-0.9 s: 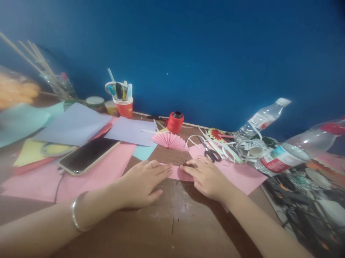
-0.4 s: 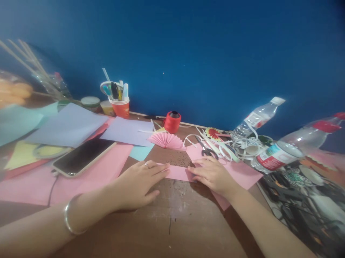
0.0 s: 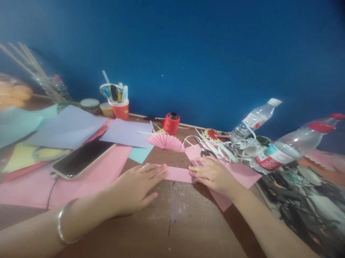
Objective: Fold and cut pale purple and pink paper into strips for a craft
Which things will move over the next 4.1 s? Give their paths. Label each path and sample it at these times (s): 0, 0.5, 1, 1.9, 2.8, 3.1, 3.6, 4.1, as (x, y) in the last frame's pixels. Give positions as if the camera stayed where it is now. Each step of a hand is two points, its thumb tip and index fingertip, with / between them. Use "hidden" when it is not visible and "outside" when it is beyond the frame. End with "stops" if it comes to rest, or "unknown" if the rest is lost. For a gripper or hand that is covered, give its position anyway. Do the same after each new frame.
folded pink paper strip: (175, 174) (160, 172) (166, 173) (168, 177) stops
left hand: (153, 192)/(167, 172) (157, 199)/(157, 172) (151, 183)/(150, 174) (146, 170)/(144, 174) (138, 177)/(144, 185) (138, 179)/(143, 186) (133, 180)/(141, 184) (147, 176)/(148, 181)
right hand: (195, 177)/(189, 174) (169, 198)/(165, 168) (185, 178)/(182, 174) (193, 175)/(197, 178) (190, 179)/(189, 185) (189, 179)/(189, 185) (189, 179)/(189, 184) (191, 183)/(183, 184)

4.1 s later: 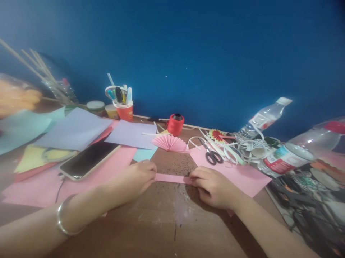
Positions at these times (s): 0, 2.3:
left hand: (152, 178)/(154, 183) (145, 177)/(150, 182)
right hand: (197, 185)/(189, 186) (202, 183)/(197, 187)

